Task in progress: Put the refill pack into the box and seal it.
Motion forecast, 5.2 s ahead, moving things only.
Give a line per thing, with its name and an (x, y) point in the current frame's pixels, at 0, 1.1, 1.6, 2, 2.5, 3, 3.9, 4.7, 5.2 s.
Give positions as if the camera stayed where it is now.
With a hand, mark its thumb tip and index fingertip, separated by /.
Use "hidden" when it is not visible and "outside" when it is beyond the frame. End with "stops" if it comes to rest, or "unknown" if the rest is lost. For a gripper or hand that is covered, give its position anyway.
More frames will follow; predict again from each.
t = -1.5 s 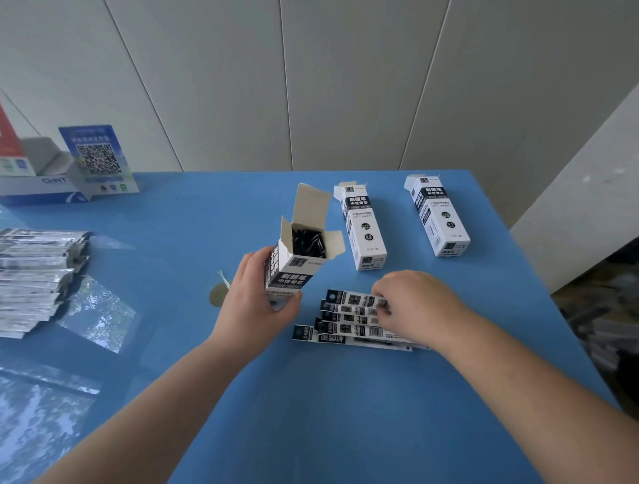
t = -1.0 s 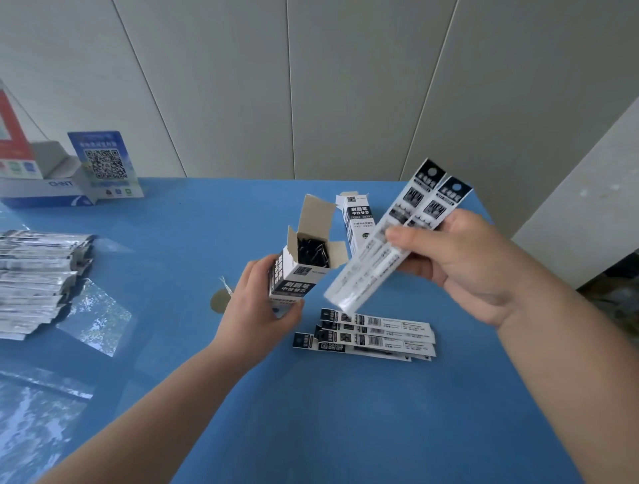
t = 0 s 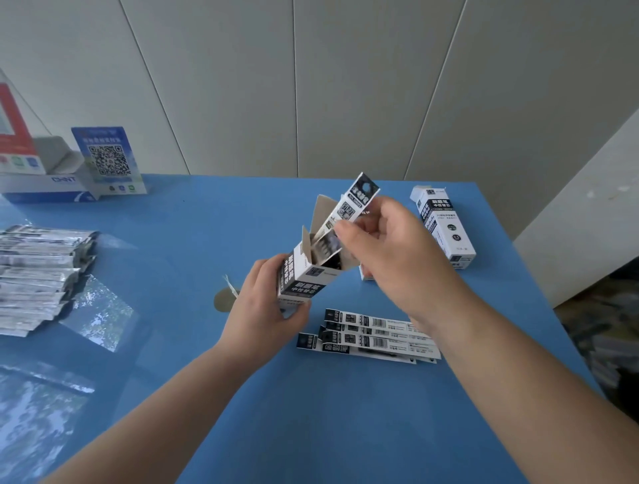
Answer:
few refill packs: (377, 324) (377, 324) (370, 307) (380, 303) (410, 251) (390, 204) (337, 236) (324, 248) hidden
three refill packs: (365, 346) (365, 346) (365, 346) (365, 346) (365, 346) (365, 346) (365, 346) (365, 346) (361, 319)
right hand: (335, 224)/(338, 222) (363, 240)/(360, 245) (378, 313)/(394, 325) (378, 307)/(400, 313) (389, 237)/(392, 248) (378, 196)/(377, 215) (332, 228)/(336, 224) (317, 244)/(320, 254) (361, 335)/(384, 317)

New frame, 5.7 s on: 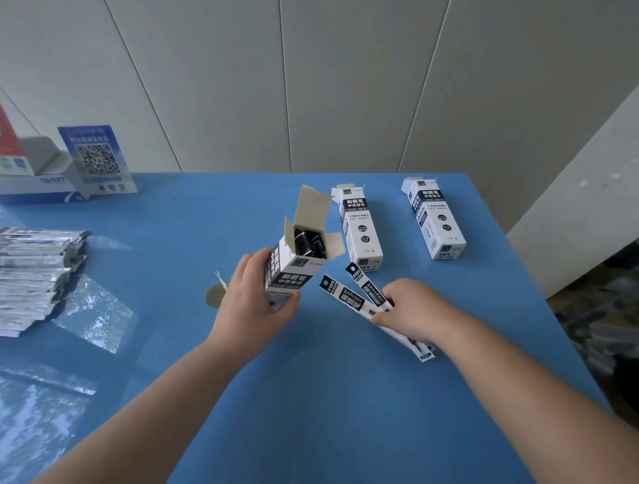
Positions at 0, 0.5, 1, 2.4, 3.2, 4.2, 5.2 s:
white and black refill box: (294, 263) (292, 264) (295, 265) (310, 267) (317, 266) (314, 259) (314, 260)
three refill packs: (377, 311) (397, 275) (387, 200) (349, 213) (341, 234) (331, 235) hidden
left hand: (296, 295)/(278, 252) (295, 295)/(279, 253) (294, 296)/(280, 254) (305, 298)/(293, 253) (315, 292)/(304, 252) (316, 286)/(302, 246) (330, 282)/(302, 250)
right hand: (372, 318)/(395, 316) (379, 280)/(381, 280) (373, 201)/(362, 199) (324, 224)/(337, 243) (330, 248)/(332, 243) (316, 252)/(332, 238) (311, 244)/(305, 242)

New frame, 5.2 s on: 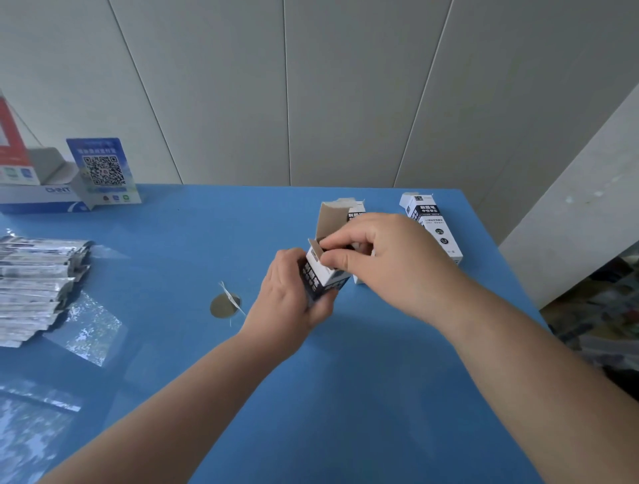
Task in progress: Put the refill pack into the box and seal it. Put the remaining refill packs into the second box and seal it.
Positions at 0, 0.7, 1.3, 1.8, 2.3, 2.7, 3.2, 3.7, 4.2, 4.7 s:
white and black refill box: (323, 271) (343, 285) (347, 278) (345, 279) (328, 250) (315, 197) stops
left hand: (336, 292)/(309, 261) (339, 264)/(342, 245) (337, 241)/(342, 244) (335, 252)/(341, 254) (322, 245)/(333, 204) (305, 187)/(317, 156) (308, 219)/(277, 160) (202, 324)/(181, 265) outside outside
right hand: (322, 256)/(317, 254) (358, 265)/(354, 243) (372, 244)/(365, 252) (361, 264)/(357, 254) (381, 260)/(386, 226) (419, 284)/(428, 255) (422, 286)/(431, 262) (337, 317)/(342, 276) (233, 388)/(229, 331) (50, 406)/(62, 342)

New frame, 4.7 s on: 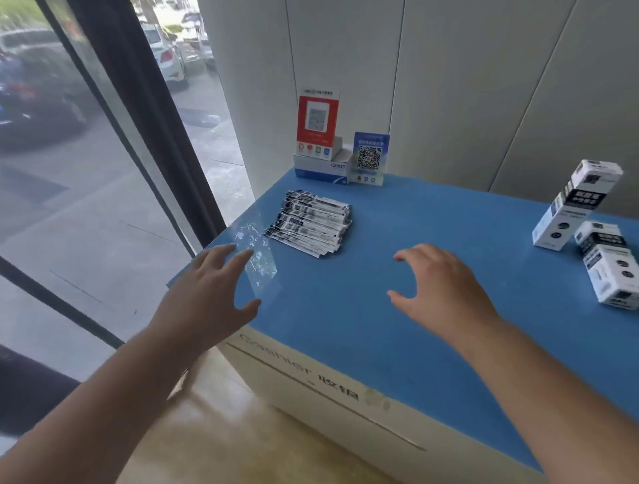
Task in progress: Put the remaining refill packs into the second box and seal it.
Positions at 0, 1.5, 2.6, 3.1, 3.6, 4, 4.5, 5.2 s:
thick bundle of refill packs: (305, 237) (316, 250) (323, 252) (317, 223) (296, 204) (291, 199) (293, 198) (365, 224)
pair of refill packs: hidden hidden hidden hidden (307, 216) (305, 211) (323, 201) (430, 260)
left hand: (258, 303)/(249, 247) (294, 241)/(317, 205) (297, 234)/(304, 227) (284, 222)/(283, 214) (274, 206)/(275, 203) (266, 205)/(269, 202) (264, 206)/(269, 203) (332, 232)/(335, 229)
right hand: (389, 290)/(396, 255) (334, 229)/(353, 214) (343, 230)/(359, 223) (336, 233)/(348, 223) (305, 223)/(312, 218) (312, 219)/(312, 220) (314, 204)/(314, 201) (421, 250)/(419, 251)

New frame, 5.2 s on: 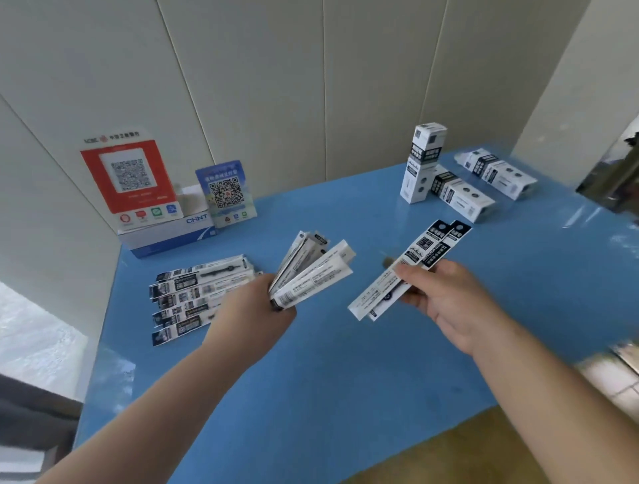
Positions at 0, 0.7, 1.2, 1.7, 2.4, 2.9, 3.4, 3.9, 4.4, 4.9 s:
white and black refill box: (460, 195) (460, 195) (460, 195) (460, 195) (460, 195) (458, 188) (487, 160) (474, 220) (472, 228) (470, 212)
thick bundle of refill packs: (308, 271) (432, 233) (485, 216) (487, 235) (485, 250) stops
pair of refill packs: (410, 270) (558, 209) (608, 171) (598, 167) (588, 175) (598, 177) (608, 153) (577, 141) (550, 155) (483, 193)
left hand: (284, 306)/(286, 301) (428, 257)/(424, 257) (486, 229)/(479, 229) (516, 241)/(482, 227) (489, 194)/(444, 202) (475, 197)/(458, 205) (498, 198)/(483, 191) (481, 256)/(465, 210) (475, 256)/(457, 216) (486, 235)/(465, 204)
right hand: (397, 267)/(391, 268) (546, 209)/(539, 207) (595, 172)/(593, 170) (589, 164)/(588, 164) (581, 173)/(573, 176) (589, 173)/(589, 177) (603, 147)/(592, 151) (568, 138)/(567, 145) (528, 177)/(530, 188) (518, 181)/(516, 179)

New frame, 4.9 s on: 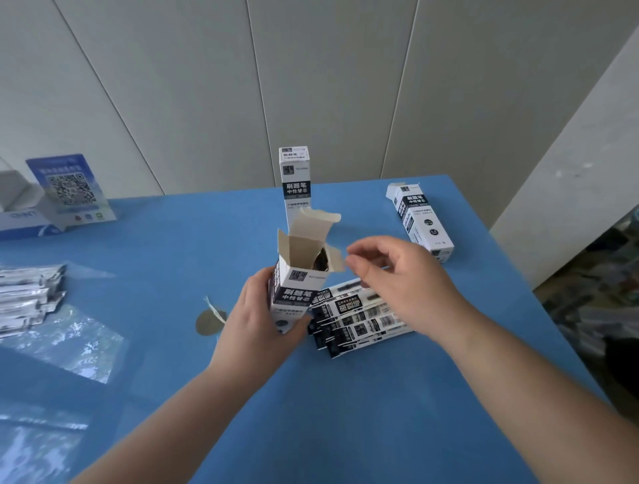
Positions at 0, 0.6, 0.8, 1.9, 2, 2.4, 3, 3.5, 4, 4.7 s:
two refill packs: (336, 293) (342, 287) (352, 283) (369, 231) (337, 254) hidden hidden hidden hidden hidden
small bunch of refill packs: hidden hidden hidden hidden hidden (357, 308) (361, 307) (387, 283) (397, 288) (417, 239)
right hand: (346, 260)/(345, 257) (367, 300)/(366, 304) (370, 284)/(375, 292) (345, 239)/(350, 251) (341, 250)/(347, 242) (375, 321)/(368, 297) (377, 316)/(384, 306) (381, 284)/(403, 286) (382, 283)/(396, 290) (409, 229)/(399, 235)

